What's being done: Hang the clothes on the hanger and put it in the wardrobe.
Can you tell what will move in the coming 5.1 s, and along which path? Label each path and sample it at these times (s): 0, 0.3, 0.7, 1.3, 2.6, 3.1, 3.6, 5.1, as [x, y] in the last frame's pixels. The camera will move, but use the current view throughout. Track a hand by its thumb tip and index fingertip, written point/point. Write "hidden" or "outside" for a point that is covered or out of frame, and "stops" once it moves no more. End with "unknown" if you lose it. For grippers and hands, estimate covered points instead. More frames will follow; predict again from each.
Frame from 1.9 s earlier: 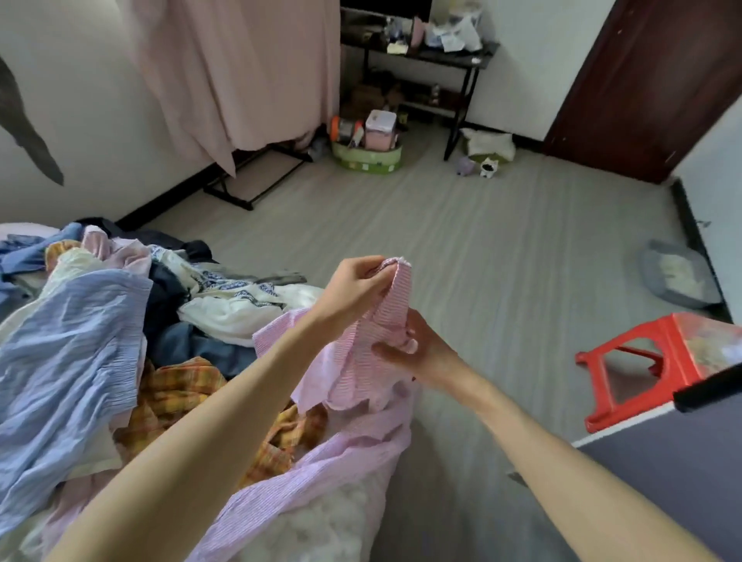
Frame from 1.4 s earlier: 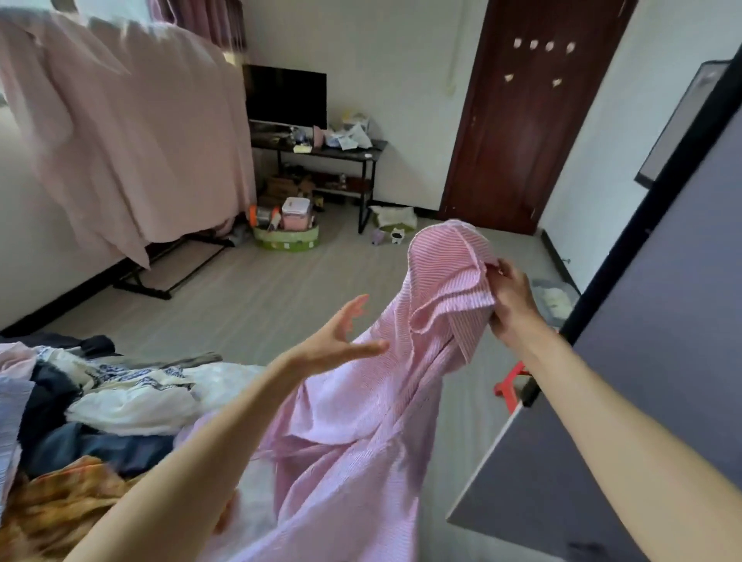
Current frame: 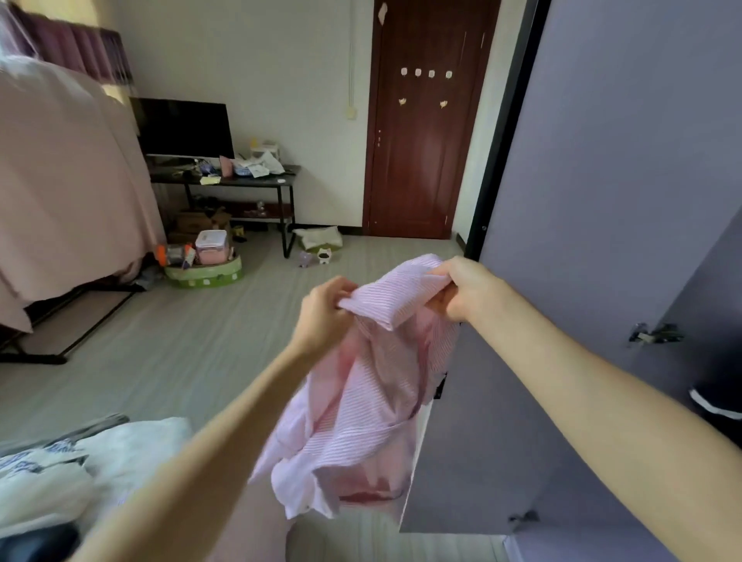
pink striped shirt: [365, 388] [349, 412] [372, 425] [401, 395] [673, 508] outside outside outside
left hand: [344, 305]/[358, 296] [347, 268]/[354, 271] [329, 419]/[331, 374] [361, 321]/[371, 321] [605, 389]/[607, 387] outside outside outside
right hand: [423, 282]/[420, 276] [416, 333]/[406, 347] [428, 305]/[414, 301] [489, 311]/[472, 312] outside outside unknown

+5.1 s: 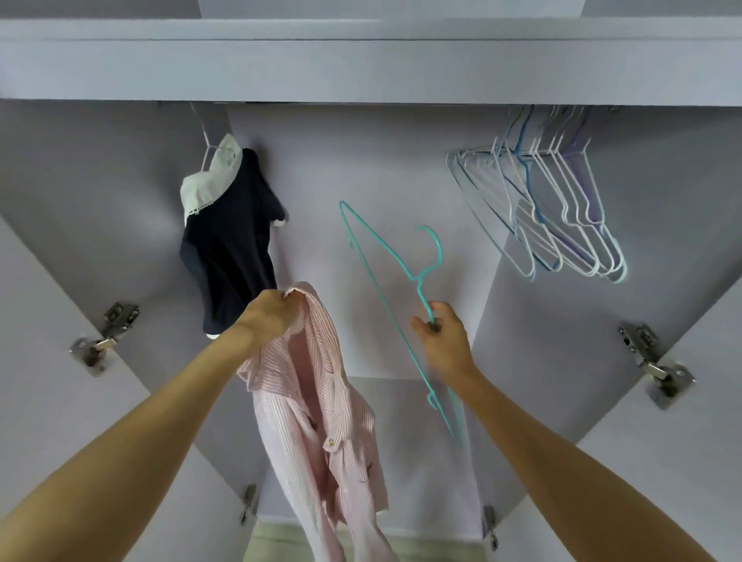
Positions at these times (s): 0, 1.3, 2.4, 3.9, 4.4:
pink striped shirt: [319, 423] [272, 396] [256, 454] [316, 413] [305, 396]
teal hanger: [406, 307] [390, 362] [336, 415] [320, 319] [319, 304]
left hand: [293, 293]/[293, 321] [262, 273]/[269, 287] [268, 341]/[270, 329] [206, 321]/[229, 291] [206, 292]/[225, 261]
right hand: [411, 316]/[417, 314] [403, 326]/[412, 341] [283, 354]/[294, 361] [452, 289]/[429, 273] [466, 285]/[441, 267]

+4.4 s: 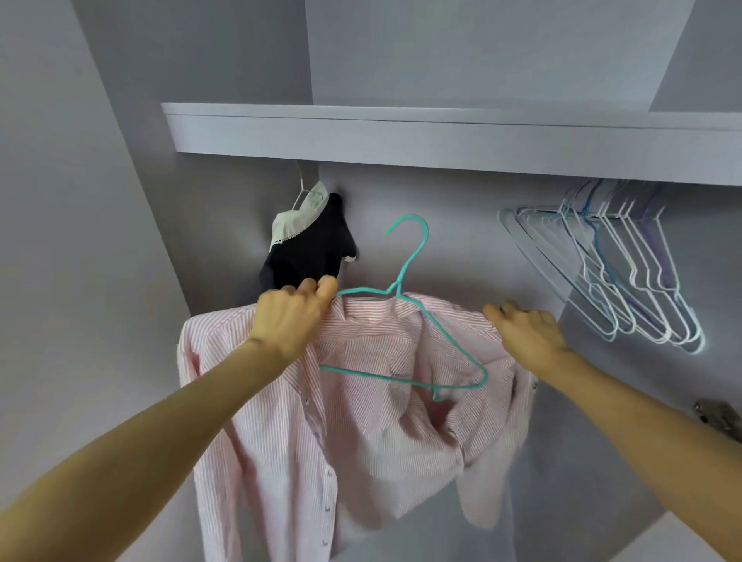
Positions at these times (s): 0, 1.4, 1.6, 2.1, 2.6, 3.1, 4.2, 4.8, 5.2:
pink striped shirt: [359, 417] [356, 435] [363, 442] [368, 426] [376, 430] [396, 435] [385, 411] [457, 429] [379, 338]
teal hanger: [394, 330] [379, 361] [372, 346] [381, 340] [381, 333] [396, 343] [391, 318] [441, 310] [348, 217]
left hand: [291, 311]/[310, 286] [314, 321]/[318, 319] [303, 314]/[308, 318] [312, 293]/[320, 291] [333, 313]/[342, 301] [367, 325]/[366, 327] [356, 302]/[359, 297] [363, 298]/[359, 269] [285, 260]/[277, 231]
right hand: [523, 336]/[499, 315] [491, 337]/[484, 344] [435, 377]/[437, 388] [381, 320]/[377, 298] [393, 303]/[400, 310] [394, 298]/[401, 293] [478, 338]/[485, 341] [499, 349]/[514, 370] [391, 277]/[387, 286]

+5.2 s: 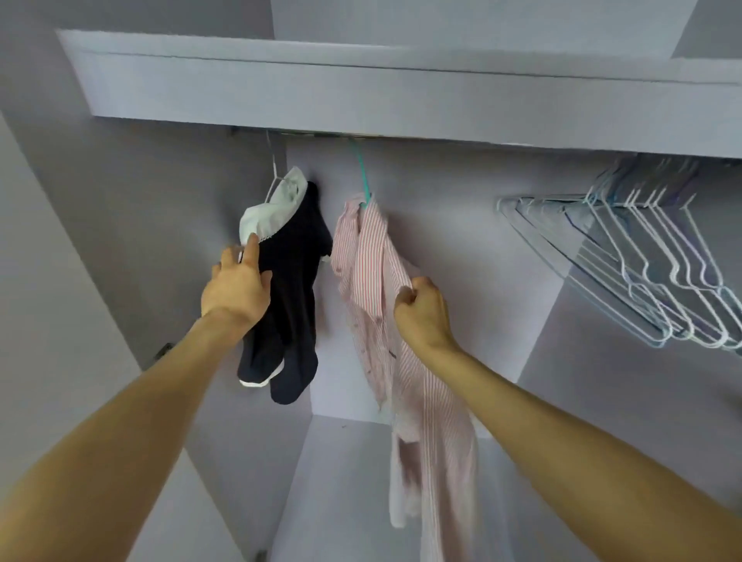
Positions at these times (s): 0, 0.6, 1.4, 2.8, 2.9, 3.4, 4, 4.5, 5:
pink striped shirt: [406, 371] [311, 339] [346, 301] stops
teal hanger: [369, 214] [322, 172] [326, 166] stops
left hand: [265, 270]/[251, 233] [245, 268]/[255, 262] outside unknown
right hand: [408, 287]/[409, 301] [326, 249]/[331, 250] outside/[245, 561] unknown

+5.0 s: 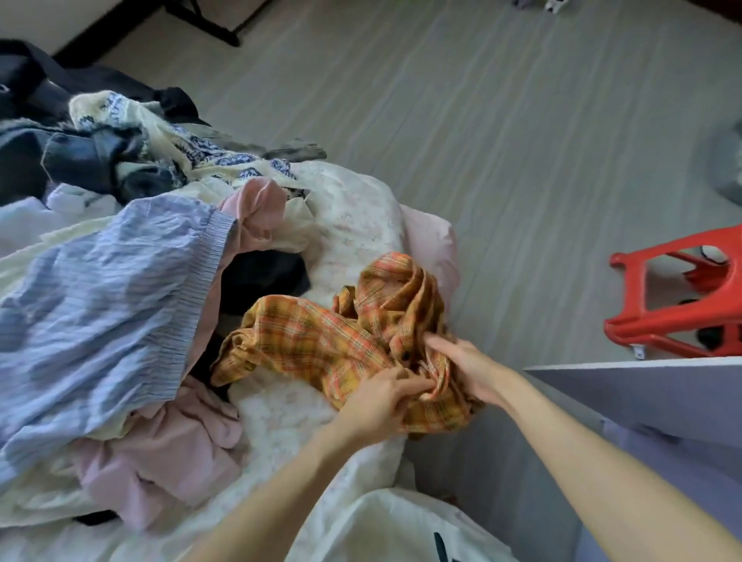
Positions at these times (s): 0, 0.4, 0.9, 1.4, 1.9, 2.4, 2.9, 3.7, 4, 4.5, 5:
orange plaid shirt: [371, 342] [448, 355] outside outside outside outside outside outside outside outside outside
left hand: [405, 389]/[435, 375] [450, 321]/[439, 292] outside outside unknown
right hand: [413, 340]/[407, 334] [551, 320]/[531, 319] outside outside unknown

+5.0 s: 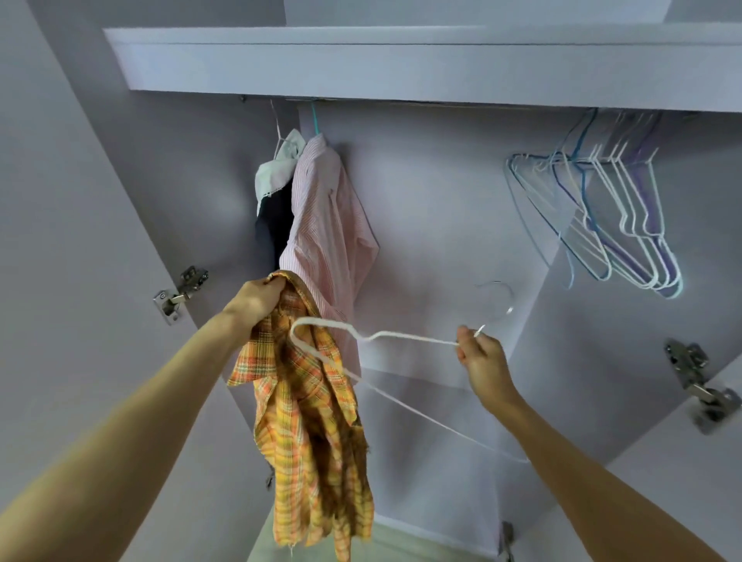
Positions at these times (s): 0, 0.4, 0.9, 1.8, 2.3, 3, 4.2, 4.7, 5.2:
orange plaid shirt: [311, 417] [307, 398] [302, 394] [305, 382] [313, 361] [294, 361] [330, 371] [327, 371] [292, 373]
white wire hanger: [435, 365] [395, 342] [371, 303] [336, 325] [310, 260] [308, 255] [332, 268] [328, 276] [278, 272]
left hand: [282, 277]/[286, 297] [328, 291]/[331, 306] [278, 285]/[285, 273] [224, 302]/[241, 271] [192, 283]/[204, 244] [216, 259]/[221, 236] [318, 259]/[304, 213] [301, 251]/[304, 227] [247, 248]/[260, 224]
right hand: [460, 326]/[465, 353] [405, 304]/[408, 337] [419, 276]/[412, 264] [416, 266]/[412, 253] [473, 250]/[456, 226] [378, 239]/[372, 225] [329, 223]/[330, 238] [414, 264]/[400, 232] [386, 330]/[401, 338]

